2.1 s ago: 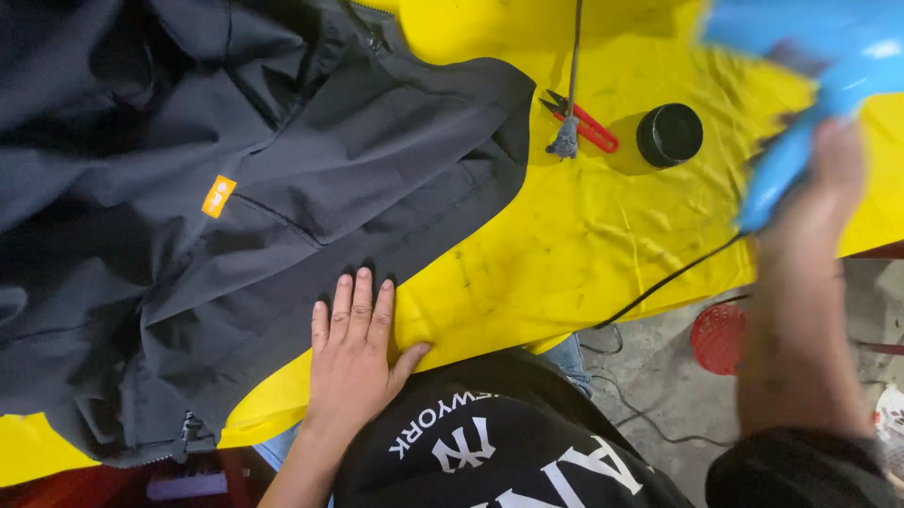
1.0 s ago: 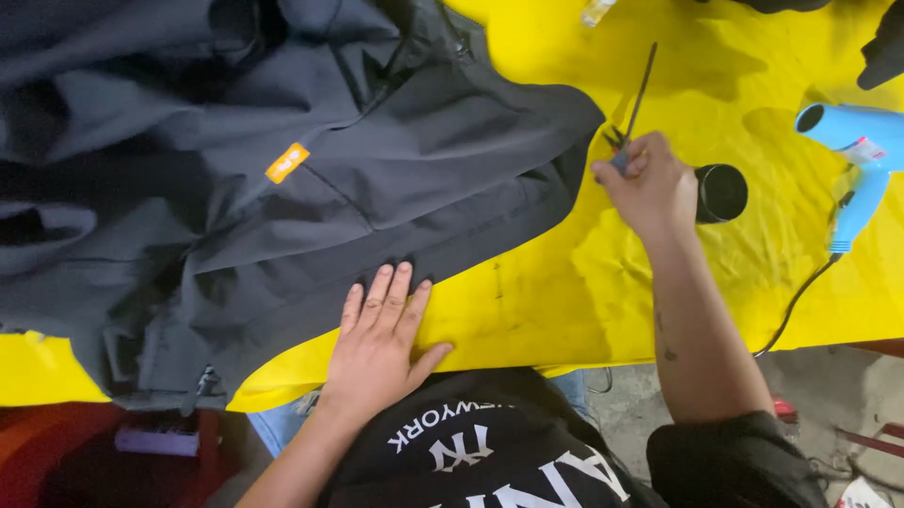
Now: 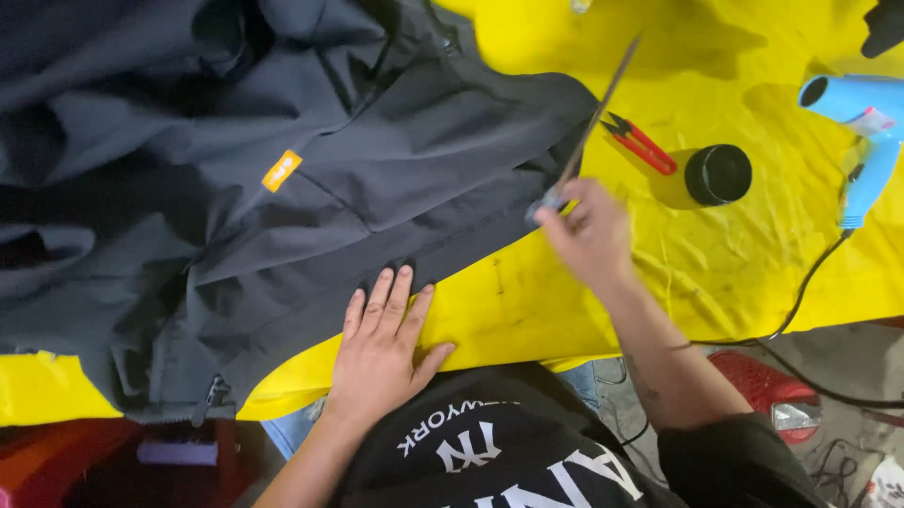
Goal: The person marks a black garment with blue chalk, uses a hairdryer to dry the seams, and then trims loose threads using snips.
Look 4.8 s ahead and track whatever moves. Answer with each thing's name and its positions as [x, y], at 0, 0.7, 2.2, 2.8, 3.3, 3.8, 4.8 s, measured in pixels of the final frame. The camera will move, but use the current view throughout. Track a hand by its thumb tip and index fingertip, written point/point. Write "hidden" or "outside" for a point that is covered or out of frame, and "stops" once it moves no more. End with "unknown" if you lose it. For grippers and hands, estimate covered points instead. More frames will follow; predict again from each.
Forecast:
blue hair dryer: [869, 120] [888, 121] hidden hidden hidden hidden hidden
wooden stick with blue cloth tip: [588, 130] [404, 233] [431, 203] [549, 178] [570, 175] [572, 180] [580, 185]
left hand: [451, 346]/[433, 289] [456, 347]/[433, 287] [441, 343]/[423, 295] [455, 311]/[442, 265] [452, 316]/[438, 269] stops
right hand: [540, 209]/[562, 190] [866, 206]/[891, 201] [466, 267]/[469, 251] [503, 212]/[524, 203] [490, 229]/[508, 217] [487, 232]/[506, 225] [493, 231]/[513, 238]

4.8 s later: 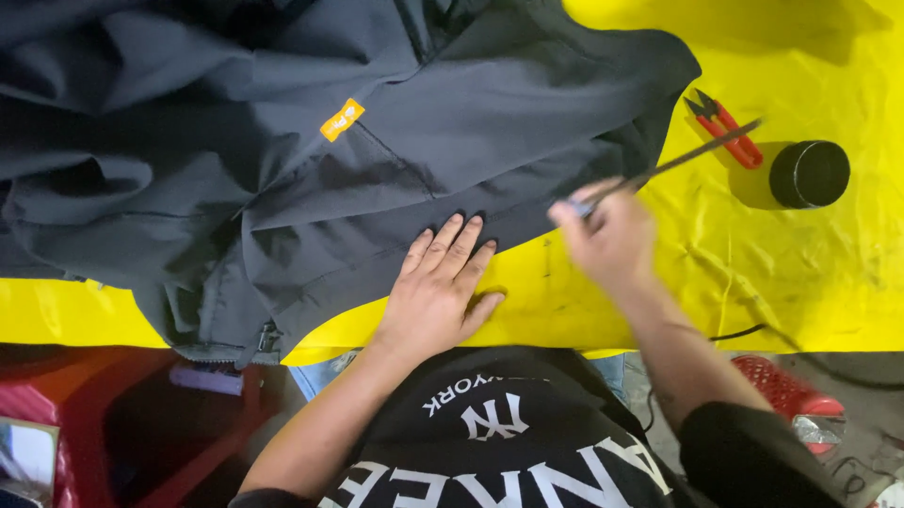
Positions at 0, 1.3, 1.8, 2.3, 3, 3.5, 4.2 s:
wooden stick with blue cloth tip: [661, 169] [540, 227] [564, 200] [592, 170] [610, 194] [655, 199] [712, 131]
right hand: [554, 209]/[576, 218] [502, 241]/[515, 234] [491, 238]/[503, 226] [505, 232]/[519, 211] [524, 231]/[552, 243] [545, 230]/[567, 233] [592, 183]/[615, 171]

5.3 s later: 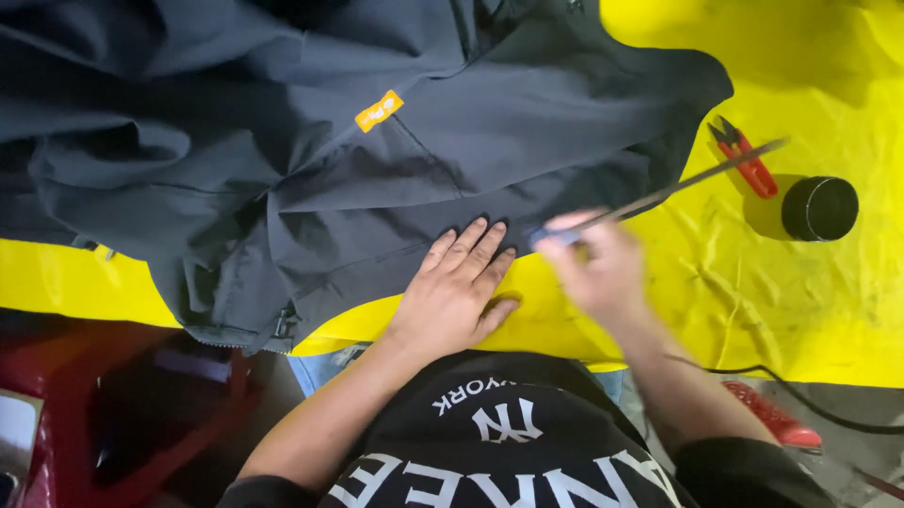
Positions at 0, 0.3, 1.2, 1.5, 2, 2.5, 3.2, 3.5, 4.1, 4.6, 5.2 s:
wooden stick with blue cloth tip: [658, 195] [679, 164] [566, 335] [626, 185] [661, 190] [654, 188] [654, 196] [651, 179] [641, 184] [590, 217] [597, 210]
left hand: [516, 303]/[514, 251] [515, 299]/[510, 257] [475, 320]/[457, 267] [475, 320]/[462, 277] [474, 320]/[462, 277] [474, 320]/[462, 278] [475, 321]/[462, 277] [475, 322]/[464, 280] [493, 315]/[490, 270] stops
right hand: [537, 244]/[547, 230] [566, 210]/[585, 199] [512, 273]/[508, 257] [540, 239]/[551, 218] [549, 225]/[565, 218] [543, 220]/[565, 222] [533, 236]/[543, 225] [545, 224]/[562, 222] [551, 222]/[562, 211] [514, 245]/[521, 233] [514, 245]/[526, 230]

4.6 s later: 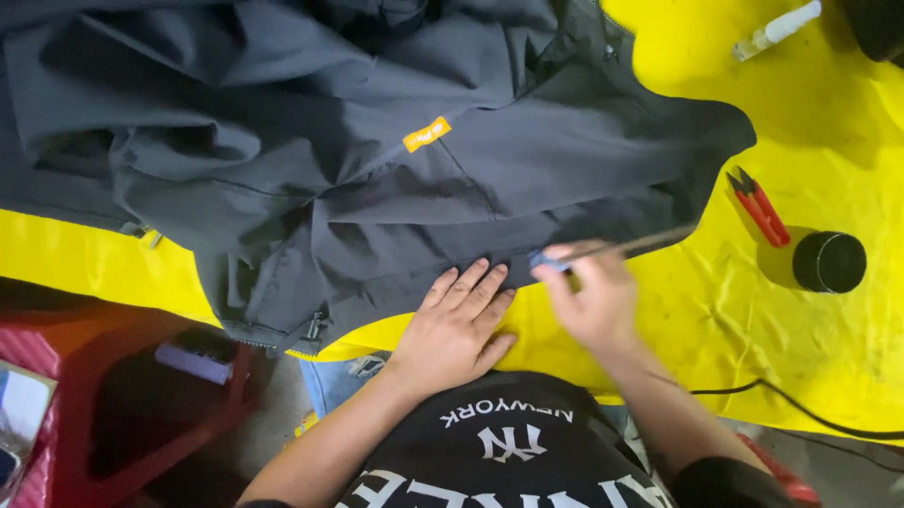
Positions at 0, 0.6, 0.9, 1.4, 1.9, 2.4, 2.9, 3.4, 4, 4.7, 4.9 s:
wooden stick with blue cloth tip: [614, 248] [621, 242] [684, 217] [704, 206] [713, 208] [659, 218] [601, 239] [553, 269] [564, 266] [568, 261] [686, 223]
left hand: [515, 336]/[514, 294] [512, 335]/[513, 291] [513, 336]/[514, 292] [512, 335]/[513, 291] [511, 335]/[509, 298] [504, 326]/[494, 297] [503, 327]/[490, 301] [501, 328]/[488, 302] [504, 330]/[493, 299] [499, 343]/[488, 309] [465, 351]/[449, 308]
right hand: [538, 269]/[546, 258] [538, 269]/[550, 255] [577, 248]/[590, 239] [600, 231]/[618, 223] [613, 232]/[632, 225] [567, 244]/[582, 240] [521, 267]/[534, 253] [490, 287]/[498, 275] [497, 286]/[506, 271] [502, 296]/[515, 281] [589, 254]/[611, 245]

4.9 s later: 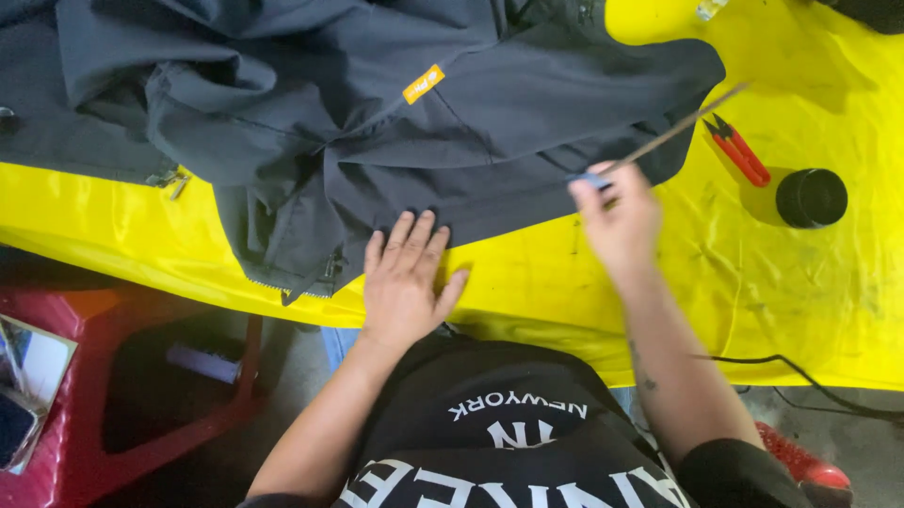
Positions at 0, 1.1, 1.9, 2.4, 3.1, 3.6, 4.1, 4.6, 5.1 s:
wooden stick with blue cloth tip: [660, 140] [756, 52] [579, 141] [570, 135] [536, 165] [535, 147] [552, 131] [557, 114] [559, 132]
black jacket with orange label: [397, 107] [406, 89] [398, 93] stops
left hand: [463, 272]/[446, 231] [485, 195]/[487, 149] [467, 211]/[475, 186] [469, 211]/[473, 185] [466, 211]/[469, 184] [462, 217]/[468, 169] [454, 226]/[465, 165] [453, 225]/[463, 168] [424, 245]/[420, 208]
right hand: [575, 182]/[594, 172] [638, 88]/[651, 85] [500, 175]/[509, 164] [492, 180]/[496, 168] [476, 214]/[478, 203] [470, 217]/[474, 201] [475, 200]/[478, 183] [474, 186]/[477, 176] [468, 199]/[473, 181]

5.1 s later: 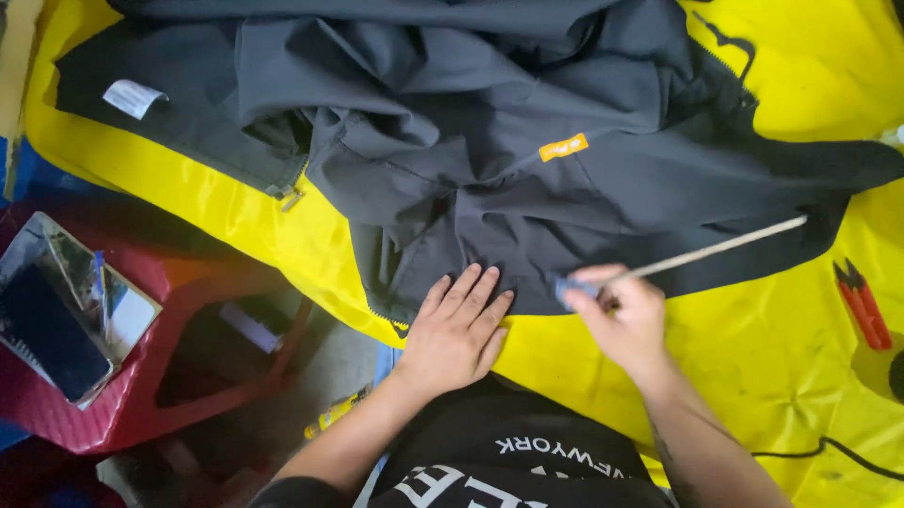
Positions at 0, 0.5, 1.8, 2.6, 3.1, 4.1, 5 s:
wooden stick with blue cloth tip: [681, 260] [640, 275] [579, 279] [704, 236] [833, 225] [807, 267] [807, 267]
red thread snips: [862, 305] [862, 305] [862, 305] [862, 305] [862, 305] [860, 301] [700, 259]
left hand: [506, 331]/[512, 293] [508, 336]/[504, 313] [512, 334]/[495, 331] [514, 332]/[496, 331] [516, 334]/[497, 331] [529, 333]/[491, 313] [626, 260]/[619, 236]
right hand: [560, 294]/[571, 277] [538, 302]/[571, 325] [518, 303]/[527, 286] [604, 265]/[619, 257] [706, 250]/[724, 246] [841, 288]/[877, 269] [714, 237]/[703, 217]

